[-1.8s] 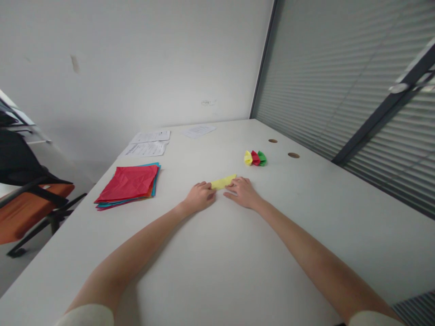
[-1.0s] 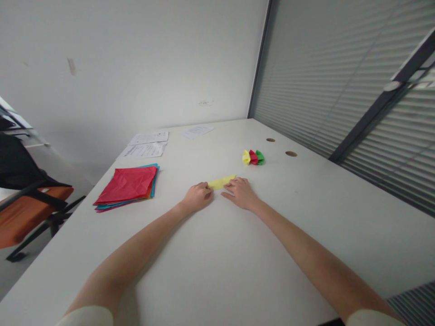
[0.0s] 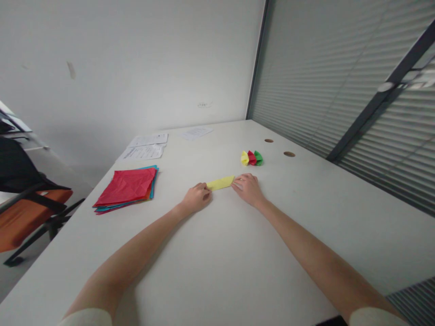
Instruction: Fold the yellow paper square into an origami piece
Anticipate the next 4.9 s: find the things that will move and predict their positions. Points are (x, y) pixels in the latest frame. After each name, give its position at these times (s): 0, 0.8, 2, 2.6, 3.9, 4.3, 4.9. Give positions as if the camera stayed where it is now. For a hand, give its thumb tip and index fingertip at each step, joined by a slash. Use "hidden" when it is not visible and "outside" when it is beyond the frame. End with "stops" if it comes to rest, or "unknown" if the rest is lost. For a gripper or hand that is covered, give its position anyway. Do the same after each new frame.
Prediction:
yellow origami paper: (220, 183) (220, 184) (218, 184) (216, 178) (212, 179) stops
left hand: (209, 194)/(210, 197) (209, 190)/(209, 188) (220, 200)/(219, 192) (216, 188)/(213, 193) (210, 183)/(211, 176) (212, 180)/(213, 174) (210, 180)/(214, 177)
right hand: (229, 185)/(230, 184) (225, 195)/(228, 191) (222, 190)/(225, 182) (220, 185)/(221, 182) (217, 177)/(219, 179) (214, 180)/(216, 178) (218, 177)/(218, 177)

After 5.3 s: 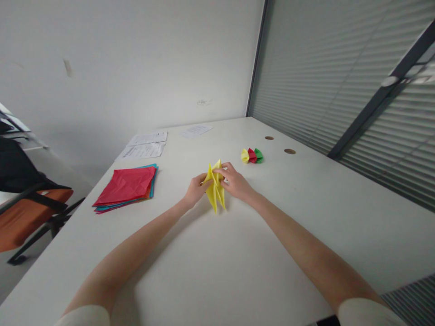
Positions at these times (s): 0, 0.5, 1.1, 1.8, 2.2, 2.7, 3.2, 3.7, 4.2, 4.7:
left hand: (213, 181)/(215, 179) (210, 182)/(212, 181) (213, 184)/(213, 171) (210, 179)/(215, 174) (215, 180)/(214, 170) (220, 189)/(219, 179) (219, 187)/(215, 182) (218, 186)/(216, 182) (217, 182)/(216, 180) (217, 179)/(218, 181)
right hand: (223, 181)/(212, 173) (218, 187)/(215, 181) (215, 189)/(216, 188) (212, 190)/(216, 187) (214, 185)/(216, 182) (216, 187)/(220, 185) (214, 182)/(219, 179) (217, 178)/(220, 178) (216, 173)/(220, 171) (215, 174)/(220, 173)

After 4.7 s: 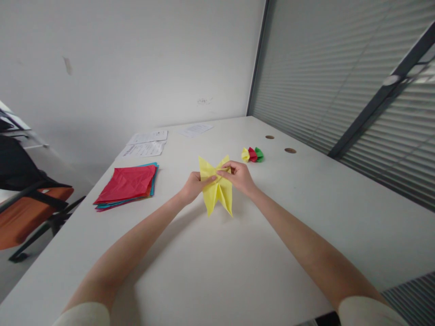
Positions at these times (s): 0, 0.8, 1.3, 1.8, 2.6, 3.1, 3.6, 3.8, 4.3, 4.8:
left hand: (217, 178)/(218, 180) (218, 183)/(216, 181) (218, 182)/(217, 180) (214, 174)/(215, 180) (209, 167)/(212, 175) (211, 170)/(214, 177) (218, 182)/(216, 179) stops
right hand: (215, 172)/(221, 172) (215, 172)/(220, 173) (216, 172)/(220, 172) (216, 171)/(220, 172) (217, 171)/(226, 153) (218, 169)/(227, 149) (214, 174)/(223, 153) (216, 172)/(220, 160) (218, 168)/(224, 176) (215, 174)/(218, 179)

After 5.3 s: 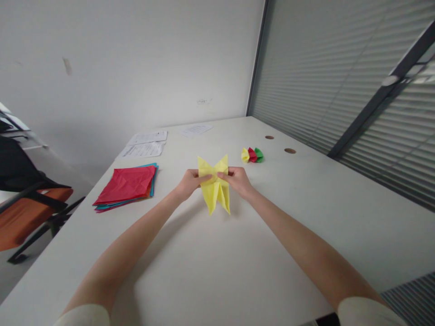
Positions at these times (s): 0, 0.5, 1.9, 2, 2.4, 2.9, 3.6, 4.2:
yellow origami paper: (214, 184) (212, 185) (214, 184) (214, 184) (215, 183) (220, 194) (222, 192) (222, 189)
left hand: (214, 179)/(214, 178) (216, 184)/(212, 180) (214, 180)/(213, 181) (213, 177)/(213, 180) (208, 170)/(210, 176) (214, 192)/(217, 192) (216, 198)/(219, 195) (211, 191)/(216, 187)
right hand: (215, 175)/(217, 176) (211, 182)/(214, 182) (214, 180)/(216, 182) (214, 180)/(216, 182) (217, 175)/(218, 182) (217, 187)/(226, 191) (230, 185)/(221, 186) (236, 184)/(227, 183)

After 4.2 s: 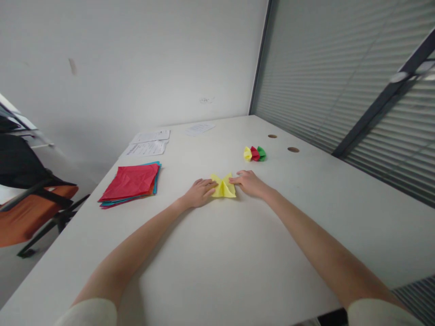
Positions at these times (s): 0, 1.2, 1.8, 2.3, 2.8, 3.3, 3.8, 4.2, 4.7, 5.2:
yellow origami paper: (224, 187) (221, 179) stops
left hand: (213, 189)/(218, 185) (222, 197)/(220, 193) (221, 199)/(223, 191) (221, 199)/(221, 193) (222, 199)/(221, 193) (222, 200)/(221, 192) (220, 200)/(215, 197) (220, 200)/(223, 191) stops
right hand: (238, 182)/(229, 182) (221, 196)/(223, 186) (218, 195)/(220, 186) (218, 194)/(220, 187) (223, 205)/(228, 193) (215, 196)/(221, 187) (216, 197)/(220, 186) (216, 197)/(220, 186) (226, 208)/(230, 192) (222, 203)/(221, 191)

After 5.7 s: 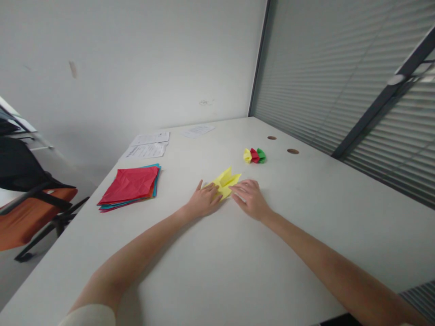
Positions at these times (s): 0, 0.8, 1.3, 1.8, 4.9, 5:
yellow origami paper: (225, 183) (221, 191) (217, 194) (216, 177) (206, 172) (205, 171)
left hand: (221, 197)/(221, 194) (211, 195)/(216, 199) (216, 196)/(219, 193) (208, 172)/(203, 170) (211, 175)/(208, 169) (213, 176)/(209, 170)
right hand: (232, 195)/(228, 189) (228, 189)/(222, 180) (218, 194)/(220, 189) (221, 181)/(221, 181) (217, 176)/(213, 179) (219, 174)/(216, 176)

